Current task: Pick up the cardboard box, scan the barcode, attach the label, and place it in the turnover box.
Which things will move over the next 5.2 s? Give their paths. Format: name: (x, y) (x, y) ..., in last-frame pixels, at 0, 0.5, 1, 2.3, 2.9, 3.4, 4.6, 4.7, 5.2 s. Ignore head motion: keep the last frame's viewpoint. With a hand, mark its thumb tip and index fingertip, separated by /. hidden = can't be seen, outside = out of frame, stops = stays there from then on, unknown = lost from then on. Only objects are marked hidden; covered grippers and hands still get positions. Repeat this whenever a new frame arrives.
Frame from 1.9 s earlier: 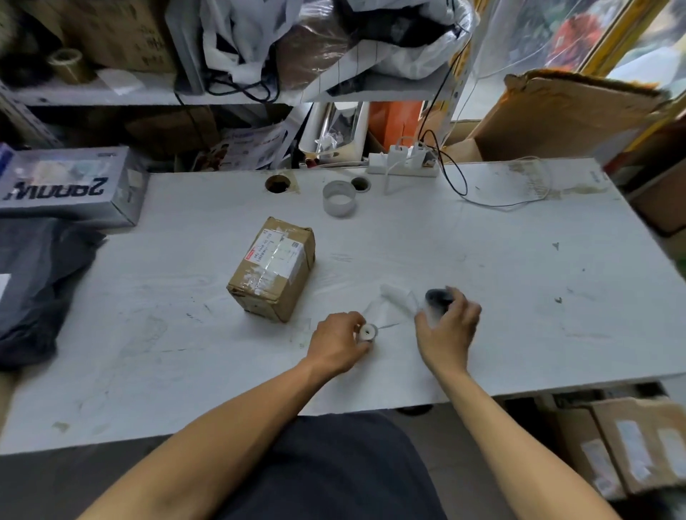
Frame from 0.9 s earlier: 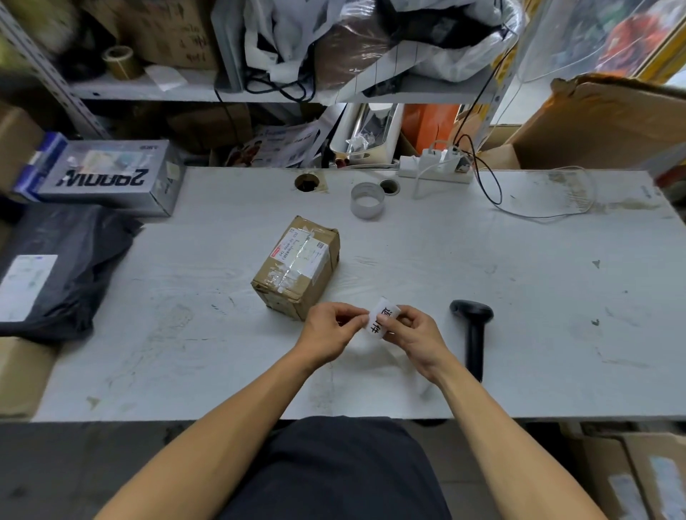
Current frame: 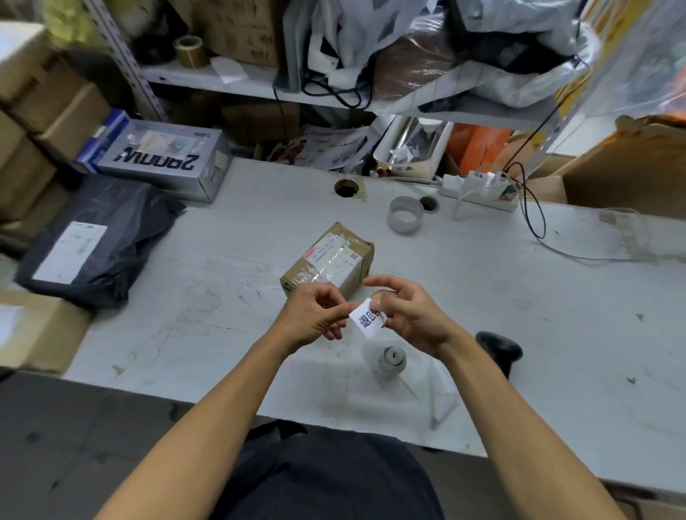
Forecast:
small taped cardboard box: (329, 265) (332, 269) (413, 282) outside outside outside outside outside outside
white return label sticker: (368, 317) (329, 275) (412, 303) outside outside outside outside stops
left hand: (360, 303)/(347, 314) (328, 307)/(295, 256) (408, 342)/(380, 278) outside outside outside outside outside outside
right hand: (370, 306)/(361, 288) (323, 286)/(346, 247) (408, 312)/(445, 287) outside outside outside outside outside outside

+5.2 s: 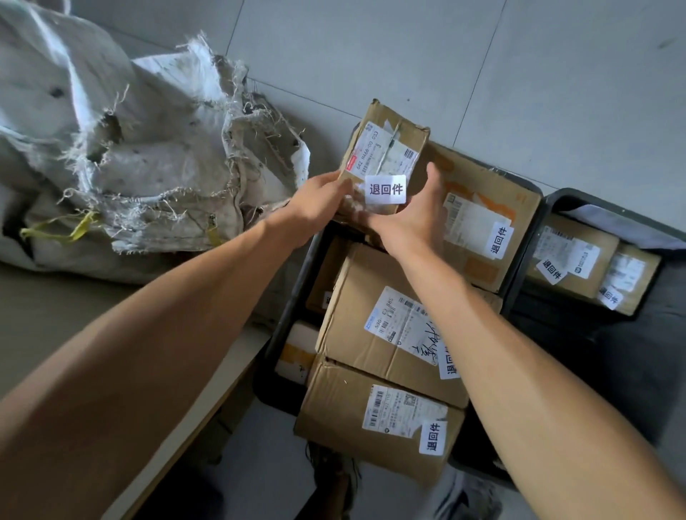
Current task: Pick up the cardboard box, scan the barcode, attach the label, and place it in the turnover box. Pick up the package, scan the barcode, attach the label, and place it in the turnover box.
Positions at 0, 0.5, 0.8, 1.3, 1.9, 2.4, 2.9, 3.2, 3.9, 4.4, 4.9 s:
small taped cardboard box: (383, 162) (378, 168) (375, 171) (374, 170) (372, 174) (372, 174) (372, 174) (372, 174) hidden hidden hidden
left hand: (352, 182)/(365, 184) (371, 174)/(364, 188) (366, 182)/(361, 192) (366, 182)/(361, 189) (355, 243)/(335, 254) unknown
right hand: (358, 205)/(433, 161) (408, 254)/(457, 176) (407, 251)/(449, 184) (408, 255)/(446, 186) (501, 304)/(507, 262) unknown

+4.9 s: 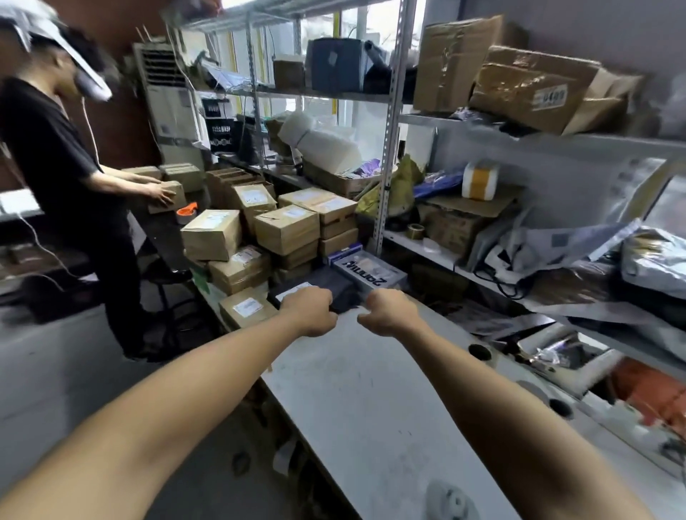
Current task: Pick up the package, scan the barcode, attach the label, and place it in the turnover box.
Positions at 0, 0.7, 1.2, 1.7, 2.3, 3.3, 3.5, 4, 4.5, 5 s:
black barcode scanner: outside outside outside outside outside (479, 392) (469, 380) (472, 378) (515, 452) outside
dark grey plastic mailer package: (318, 287) (318, 287) (313, 295) (342, 309) (404, 387) (408, 370) (405, 370) (405, 372) (399, 376) (393, 368)
left hand: (331, 312)/(326, 313) (299, 292)/(295, 286) (294, 302)/(290, 278) (323, 306)/(317, 307) (389, 368)/(388, 361) (401, 347)/(394, 338) (397, 346)/(392, 341) (397, 345)/(393, 343) (391, 347)/(386, 351) (403, 414)/(409, 379)
right hand: (362, 315)/(370, 316) (323, 298)/(329, 303) (315, 301)/(313, 306) (356, 307)/(353, 305) (461, 416)/(455, 427) (468, 380)/(459, 385) (459, 370)/(450, 375) (463, 365)/(455, 370) (499, 440)/(496, 449) outside

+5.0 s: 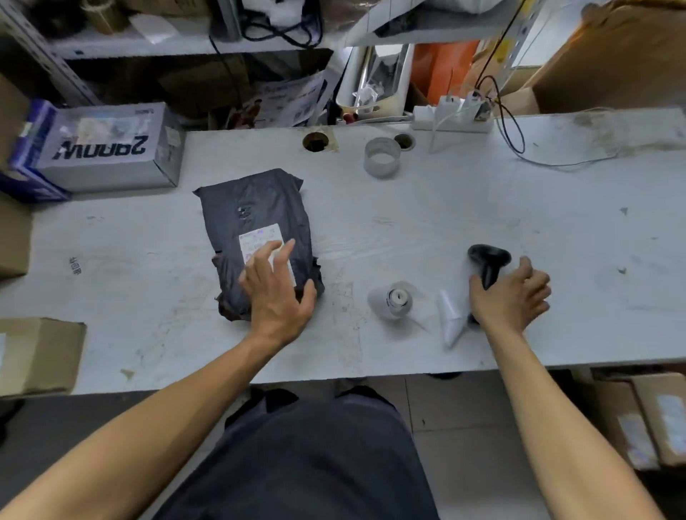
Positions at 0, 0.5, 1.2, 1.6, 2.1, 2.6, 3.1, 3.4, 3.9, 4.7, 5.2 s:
roll of white labels: (396, 301) (395, 297) (377, 302) (376, 304) (376, 294) (381, 306) stops
dark grey plastic mailer package: (258, 242) (259, 242) (259, 242) (259, 242) (259, 242) (259, 242) (259, 242) (253, 241) (259, 235) (638, 324) outside
white return label sticker: hidden hidden hidden hidden (330, 271) (305, 287) (255, 285) (262, 276) (264, 267) (612, 384) outside
left hand: (311, 282)/(288, 244) (364, 332)/(361, 291) (364, 304)/(363, 302) (364, 309)/(363, 309) (321, 273)/(326, 274) (293, 281)/(274, 303) (251, 277)/(246, 279) (227, 262)/(214, 258) (224, 245)/(231, 254) (581, 301)/(586, 313) outside
right hand: (475, 280)/(517, 268) (388, 297)/(395, 289) (373, 300)/(374, 298) (364, 301)/(378, 302) (367, 293)/(380, 288) (362, 272)/(369, 255) (265, 274)/(260, 244) (267, 284)/(274, 231) (304, 237)/(308, 258) outside outside

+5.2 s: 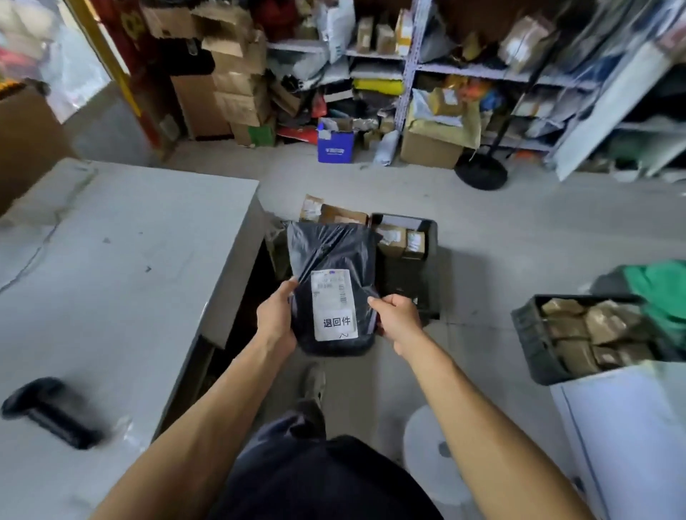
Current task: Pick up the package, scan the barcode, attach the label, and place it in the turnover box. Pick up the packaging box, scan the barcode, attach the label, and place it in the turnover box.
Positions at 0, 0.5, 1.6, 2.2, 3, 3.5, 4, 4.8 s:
dark grey plastic mailer package: (332, 286) (388, 227) (403, 236) (399, 224) (416, 155) hidden hidden hidden
white return label sticker: (337, 322) (380, 247) (385, 238) (382, 222) (401, 157) hidden hidden hidden
left hand: (301, 280)/(307, 282) (371, 223)/(359, 225) (399, 227)/(395, 225) (382, 239)/(385, 226) (376, 157)/(376, 153) (189, 235)/(161, 237) outside unknown
right hand: (364, 297)/(372, 312) (405, 253)/(403, 253) (406, 251)/(405, 251) (394, 237)/(393, 237) (407, 168)/(407, 171) (240, 182)/(221, 178) outside outside

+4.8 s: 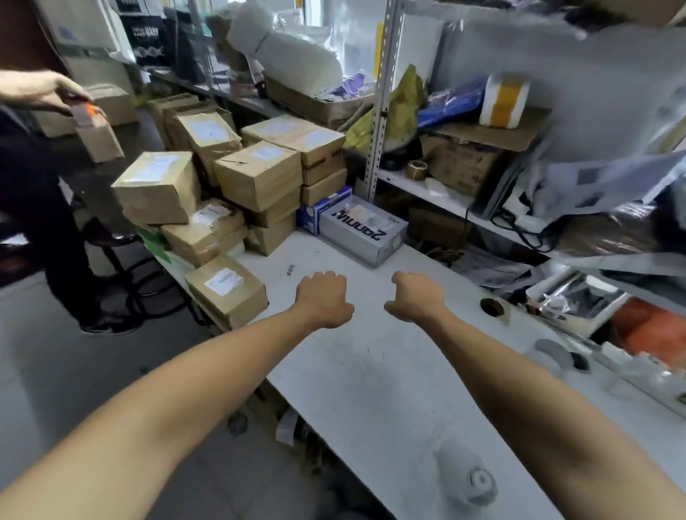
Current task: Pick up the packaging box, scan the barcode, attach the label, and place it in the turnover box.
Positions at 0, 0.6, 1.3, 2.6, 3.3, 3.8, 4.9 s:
black barcode scanner: outside outside outside outside outside (544, 343) (540, 400)
silver 2900W packaging box: (362, 228) (362, 228) (374, 249) (462, 333) (468, 351) (450, 344) (429, 346)
left hand: (349, 302)/(339, 283) (353, 246)/(344, 230) (367, 244)/(351, 236) (438, 323)/(434, 292) (445, 342)/(440, 309) (431, 337)/(420, 308) (410, 334)/(407, 322)
right hand: (390, 300)/(397, 282) (374, 258)/(380, 240) (363, 255)/(368, 256) (542, 430)/(543, 439) (581, 518)/outside (530, 339)/(532, 340) (526, 391)/(525, 400)

